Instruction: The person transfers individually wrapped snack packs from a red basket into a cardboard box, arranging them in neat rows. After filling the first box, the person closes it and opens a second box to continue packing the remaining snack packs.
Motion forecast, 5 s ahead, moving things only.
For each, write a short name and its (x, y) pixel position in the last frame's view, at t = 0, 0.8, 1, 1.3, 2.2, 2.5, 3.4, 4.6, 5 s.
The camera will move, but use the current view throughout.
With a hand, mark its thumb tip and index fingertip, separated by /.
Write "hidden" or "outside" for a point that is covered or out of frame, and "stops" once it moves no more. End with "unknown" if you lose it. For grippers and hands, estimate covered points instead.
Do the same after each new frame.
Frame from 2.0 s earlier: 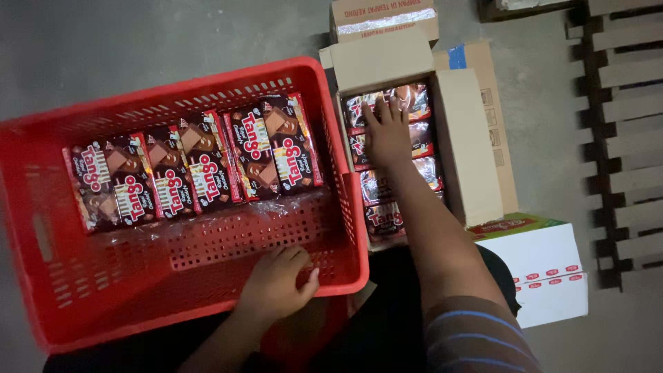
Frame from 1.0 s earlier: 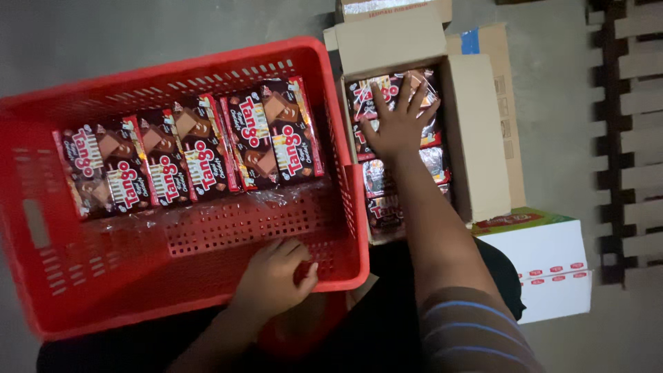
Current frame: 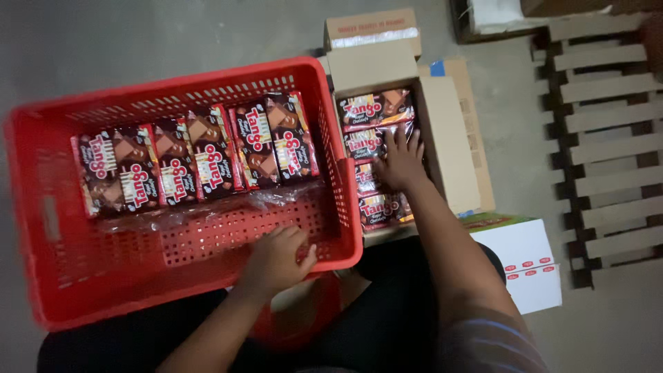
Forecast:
dark Tango wafer pack: (289, 138) (289, 138) (289, 138) (289, 138) (289, 138) (294, 132) (243, 268) (391, 207) (390, 207)
left hand: (315, 247)/(303, 249) (279, 243)/(279, 246) (266, 209)/(267, 204) (281, 180)/(276, 181) (291, 168)/(277, 167) (296, 166)/(298, 175) (226, 266)/(213, 250) (299, 264)/(292, 242) (297, 261)/(293, 241)
right hand: (372, 160)/(387, 132) (343, 201)/(350, 186) (344, 203)/(346, 189) (342, 204)/(343, 189) (343, 205)/(342, 192) (341, 204)/(341, 191) (319, 232)/(314, 212) (399, 200)/(395, 189) (382, 212)/(392, 180)

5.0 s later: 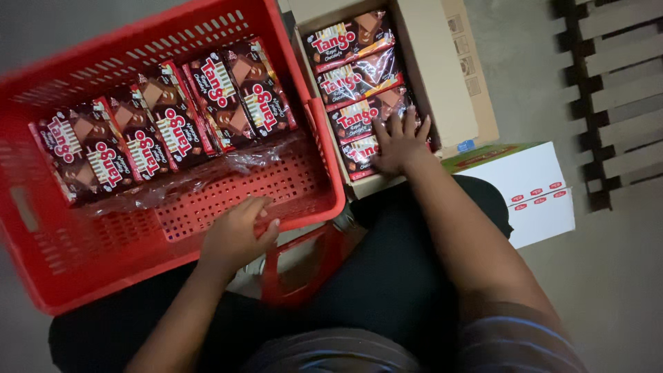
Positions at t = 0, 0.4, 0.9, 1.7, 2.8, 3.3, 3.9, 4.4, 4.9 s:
dark Tango wafer pack: (174, 115) (174, 115) (174, 115) (170, 118) (193, 172) (277, 266) (382, 123) (366, 117) (371, 117)
left hand: (276, 222)/(271, 202) (275, 225)/(271, 204) (277, 226)/(271, 211) (142, 161)/(144, 173) (169, 259)/(147, 226) (227, 336)/(256, 306) (292, 227)/(291, 210) (292, 219)/(287, 208) (295, 221)/(289, 209)
right hand: (367, 159)/(375, 124) (346, 157)/(370, 121) (332, 157)/(343, 134) (332, 159)/(337, 147) (324, 160)/(332, 139) (279, 284)/(267, 249) (442, 123)/(439, 113) (377, 108)/(365, 102) (344, 137)/(353, 98)

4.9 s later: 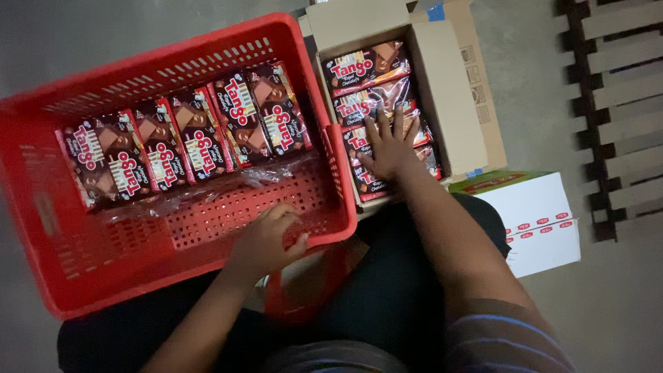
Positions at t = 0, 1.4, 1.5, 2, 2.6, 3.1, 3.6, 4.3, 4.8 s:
dark Tango wafer pack: (88, 164) (88, 164) (88, 164) (88, 164) (88, 164) (98, 155) (120, 153) (142, 205) (338, 227)
left hand: (306, 238)/(301, 226) (304, 233)/(298, 228) (305, 235)/(298, 227) (289, 247)/(289, 241) (115, 193)/(107, 197) (108, 181)/(114, 200) (128, 202)/(142, 199) (129, 254)/(121, 229) (297, 286)/(293, 243)
right hand: (357, 157)/(368, 120) (359, 157)/(376, 123) (372, 149)/(384, 118) (333, 169)/(344, 145) (350, 163)/(366, 146) (359, 161)/(374, 132) (350, 165)/(365, 137) (341, 164)/(354, 141) (353, 229)/(369, 200)

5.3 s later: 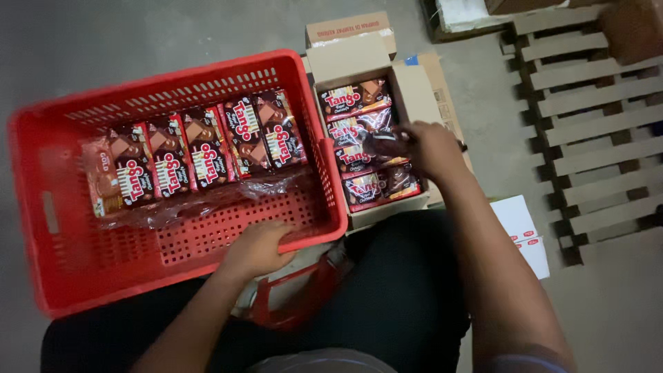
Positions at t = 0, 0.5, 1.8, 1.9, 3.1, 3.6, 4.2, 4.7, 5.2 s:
dark Tango wafer pack: (373, 135) (360, 125) stops
dark Tango wafer pack: (132, 166) (132, 166) (132, 166) (132, 166) (132, 166) (126, 162) (127, 165) (150, 215) (262, 267)
left hand: (300, 250)/(295, 231) (294, 245)/(292, 235) (299, 252)/(292, 239) (294, 250)/(291, 238) (136, 213)/(134, 206) (143, 198)/(135, 194) (127, 186)/(128, 190) (121, 236)/(117, 229) (247, 258)/(250, 235)
right hand: (401, 147)/(395, 136) (361, 122)/(344, 120) (355, 135)/(371, 114) (359, 135)/(365, 124) (350, 177)/(361, 158) unknown

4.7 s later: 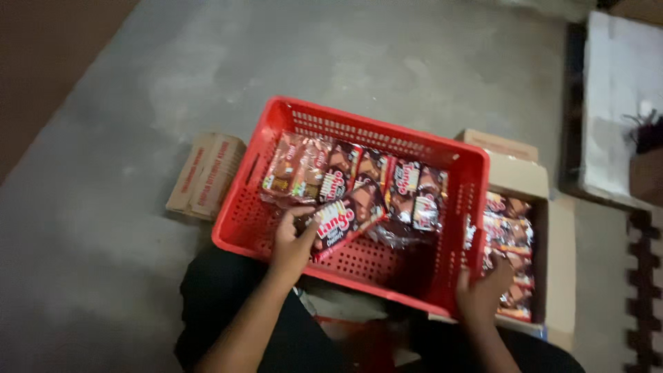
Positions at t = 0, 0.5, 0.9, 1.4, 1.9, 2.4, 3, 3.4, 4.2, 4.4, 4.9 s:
dark Tango wafer pack: (345, 217) (429, 311) (523, 302) (518, 207) (496, 203) (507, 207) stops
left hand: (317, 220)/(313, 212) (415, 295)/(419, 277) (442, 319)/(441, 284) (429, 312)/(429, 288) (417, 313)/(421, 296) (416, 312)/(419, 296) (415, 314)/(421, 295) (413, 314)/(424, 293) (431, 313)/(425, 294) (433, 309)/(426, 297) (332, 210)/(328, 198)
right hand: (468, 270)/(494, 254) (445, 323)/(442, 292) (544, 325)/(548, 302) (544, 225)/(536, 207) (502, 209)/(500, 187) (489, 212)/(497, 195) (484, 221)/(493, 201) (479, 293)/(486, 243) (480, 275)/(480, 256) (473, 278)/(468, 264) (478, 278)/(474, 269)

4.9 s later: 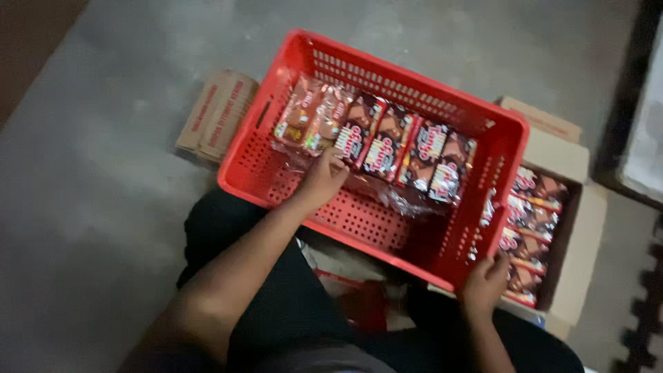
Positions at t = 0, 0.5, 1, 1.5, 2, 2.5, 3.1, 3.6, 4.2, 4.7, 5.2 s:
dark Tango wafer pack: (356, 131) (358, 126) (360, 118) (395, 201) (436, 305) (550, 308) (502, 275) (514, 279) (521, 280) (510, 276) (529, 281)
left hand: (347, 169)/(344, 156) (366, 144)/(341, 130) (359, 138)/(355, 127) (368, 220)/(378, 190) (443, 306)/(454, 287) (427, 267)/(412, 247) (428, 262)/(417, 251) (424, 265)/(417, 254) (428, 265)/(418, 252) (432, 263)/(417, 250) (402, 229)/(403, 224)
right hand: (491, 259)/(488, 249) (493, 266)/(501, 256) (493, 264)/(498, 251) (492, 265)/(510, 248) (455, 316)/(465, 283) (579, 331)/(588, 317) (514, 273)/(514, 265) (483, 269)/(510, 253) (478, 270)/(519, 254) (492, 272)/(534, 263) (443, 259)/(446, 240)

